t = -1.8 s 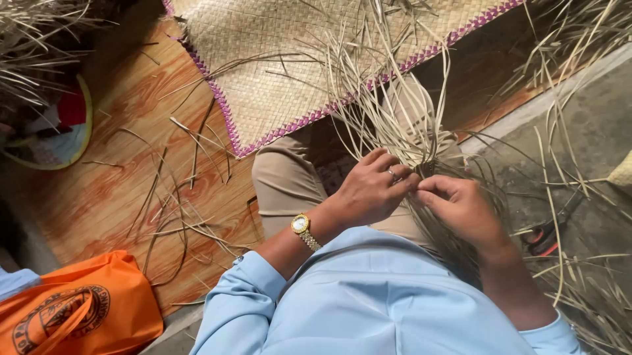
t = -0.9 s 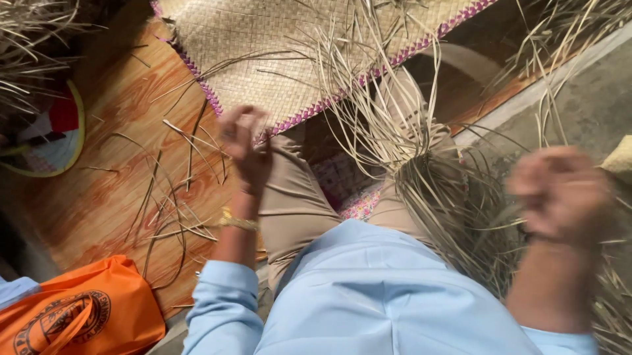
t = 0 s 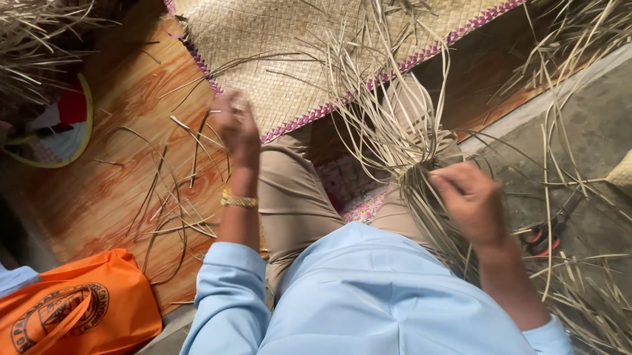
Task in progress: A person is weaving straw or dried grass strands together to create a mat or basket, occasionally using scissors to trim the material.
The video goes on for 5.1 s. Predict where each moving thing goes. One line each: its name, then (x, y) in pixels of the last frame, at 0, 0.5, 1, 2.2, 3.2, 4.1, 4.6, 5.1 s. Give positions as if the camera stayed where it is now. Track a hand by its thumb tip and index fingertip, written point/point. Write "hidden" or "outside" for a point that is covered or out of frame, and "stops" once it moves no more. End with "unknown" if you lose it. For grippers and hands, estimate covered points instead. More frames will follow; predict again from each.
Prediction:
bundle of straw strands being woven: (415, 170) (417, 166) (419, 168) (429, 166) (429, 178) (433, 180) stops
scissors with black and red handles: (551, 229) (551, 229) (551, 229) (551, 229) (538, 241) (586, 178) (460, 148) outside
left hand: (249, 103)/(240, 92) (315, 102)/(318, 98) (299, 102)/(303, 100) (424, 166)/(422, 159) (413, 182)/(418, 177) (430, 186)/(418, 171) (395, 169)/(406, 182) (200, 38)/(211, 31)
right hand: (432, 179)/(430, 178) (409, 223)/(407, 222) (442, 185)/(441, 183) (436, 168)/(437, 162) (544, 221)/(558, 237) (579, 197)/(585, 175) (446, 172)/(425, 150) (425, 216)/(443, 176)

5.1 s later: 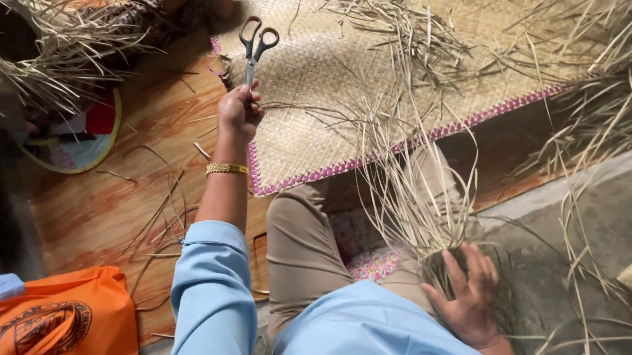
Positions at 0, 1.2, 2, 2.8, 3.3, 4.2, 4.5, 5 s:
bundle of straw strands being woven: (439, 254) (427, 257) (430, 287) (427, 265) (423, 240) (421, 242) (422, 243) (424, 247)
scissors with black and red handles: (253, 55) (291, 19) hidden hidden hidden hidden hidden hidden
left hand: (243, 85)/(254, 81) (294, 54)/(297, 53) (297, 14)/(300, 19) outside/(294, 3) (360, 121)/(364, 113) (411, 231)/(414, 228) (414, 243)/(421, 237) (418, 248)/(421, 246)
right hand: (423, 287)/(445, 252) (417, 282)/(429, 256) (434, 288)/(434, 279) (417, 287)/(429, 264) (416, 262)/(421, 237) (422, 250)/(427, 246) (429, 246)/(431, 244) (425, 242)/(429, 244)

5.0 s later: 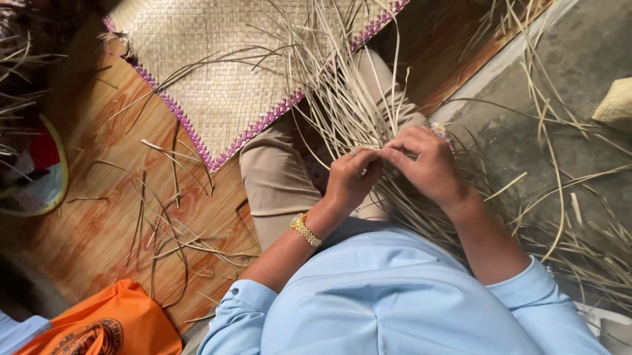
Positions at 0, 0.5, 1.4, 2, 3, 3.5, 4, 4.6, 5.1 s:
bundle of straw strands being woven: (385, 156) (384, 157) (395, 147) stops
left hand: (382, 160)/(384, 157) (379, 155)/(379, 149) (392, 149)/(390, 144) (386, 145)/(384, 139) (385, 148)/(386, 147) (385, 148)/(387, 144) (389, 147)/(386, 144) (388, 145)/(385, 143) (383, 148)/(378, 147)
right hand: (381, 151)/(387, 152) (382, 183)/(387, 179) (402, 129)/(408, 127) (408, 161)/(404, 155) (395, 131)/(404, 121) (393, 144)/(393, 138) (392, 173)/(399, 170) (398, 167)/(397, 171) (434, 159)/(428, 146)

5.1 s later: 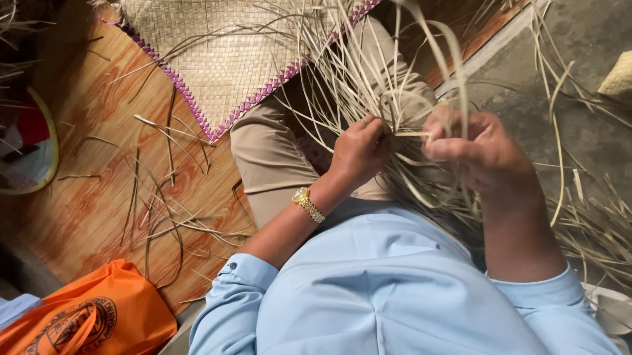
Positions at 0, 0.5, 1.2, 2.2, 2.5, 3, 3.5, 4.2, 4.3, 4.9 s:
bundle of straw strands being woven: (397, 140) (397, 134) (391, 141) (387, 135) (389, 136) (389, 137) (394, 138) (392, 137) (390, 142) (387, 156)
left hand: (387, 140)/(382, 138) (390, 124)/(383, 130) (383, 132)/(379, 133) (391, 151)/(382, 145) (394, 152)/(380, 148) (394, 148)/(387, 145) (390, 136)/(386, 143) (387, 143)/(388, 138) (384, 143)/(379, 131) (214, 23)/(231, 22)
right hand: (441, 151)/(434, 137) (406, 139)/(415, 143) (391, 163)/(404, 169) (376, 116)/(381, 113) (369, 103)/(379, 98) (380, 132)/(388, 124) (403, 114)/(415, 109) (387, 187)/(387, 165) (393, 184)/(407, 165) (397, 184)/(402, 186)

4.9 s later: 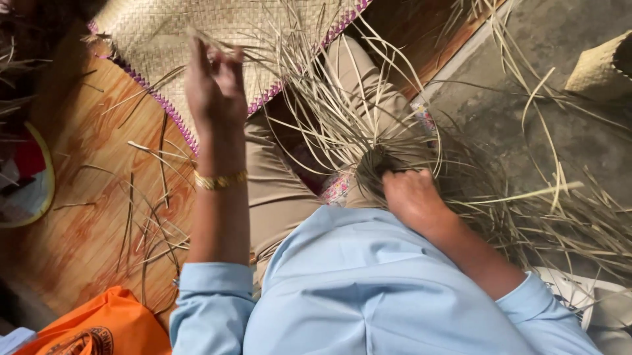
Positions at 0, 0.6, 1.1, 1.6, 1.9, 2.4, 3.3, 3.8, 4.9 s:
bundle of straw strands being woven: (375, 160) (377, 153) (377, 151) (381, 157) (382, 161) (375, 159) (369, 172) (373, 180) (360, 186)
left hand: (195, 40)/(213, 38) (378, 155)/(362, 148) (378, 157)/(363, 158) (383, 161)/(368, 164) (386, 165)/(367, 170) (377, 151)/(352, 174) (382, 168)/(367, 149) (370, 162)/(360, 164) (337, 184)/(362, 167)
right hand: (389, 186)/(394, 188) (395, 144)/(391, 132) (394, 154)/(389, 140) (403, 169)/(404, 161) (402, 191)/(396, 186) (378, 194)/(395, 127) (421, 216)/(414, 192) outside (619, 181)/(625, 149)

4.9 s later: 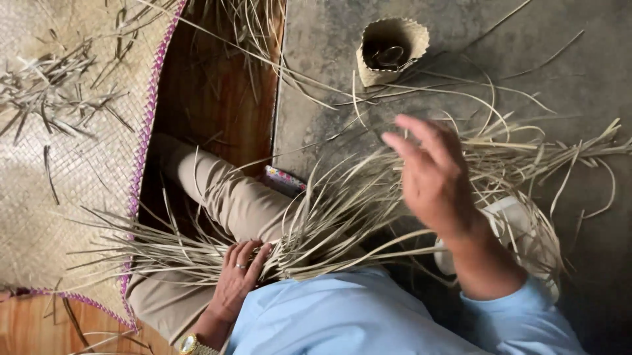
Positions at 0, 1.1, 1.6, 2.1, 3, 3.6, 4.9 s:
bundle of straw strands being woven: (281, 256) outside (75, 298) (313, 254) (320, 249) (315, 247) (320, 247)
long single straw strand: (326, 87) (326, 87) (326, 87) (326, 87) (326, 87) (287, 90) (268, 112)
left hand: (264, 268)/(269, 243) outside/(101, 342) unknown
right hand: (408, 150)/(387, 134) (284, 343)/(226, 312) (471, 113)/(449, 111) (573, 159)/(567, 137) (372, 193)/(371, 193) (312, 93)/(311, 94) (278, 157)/(280, 154)

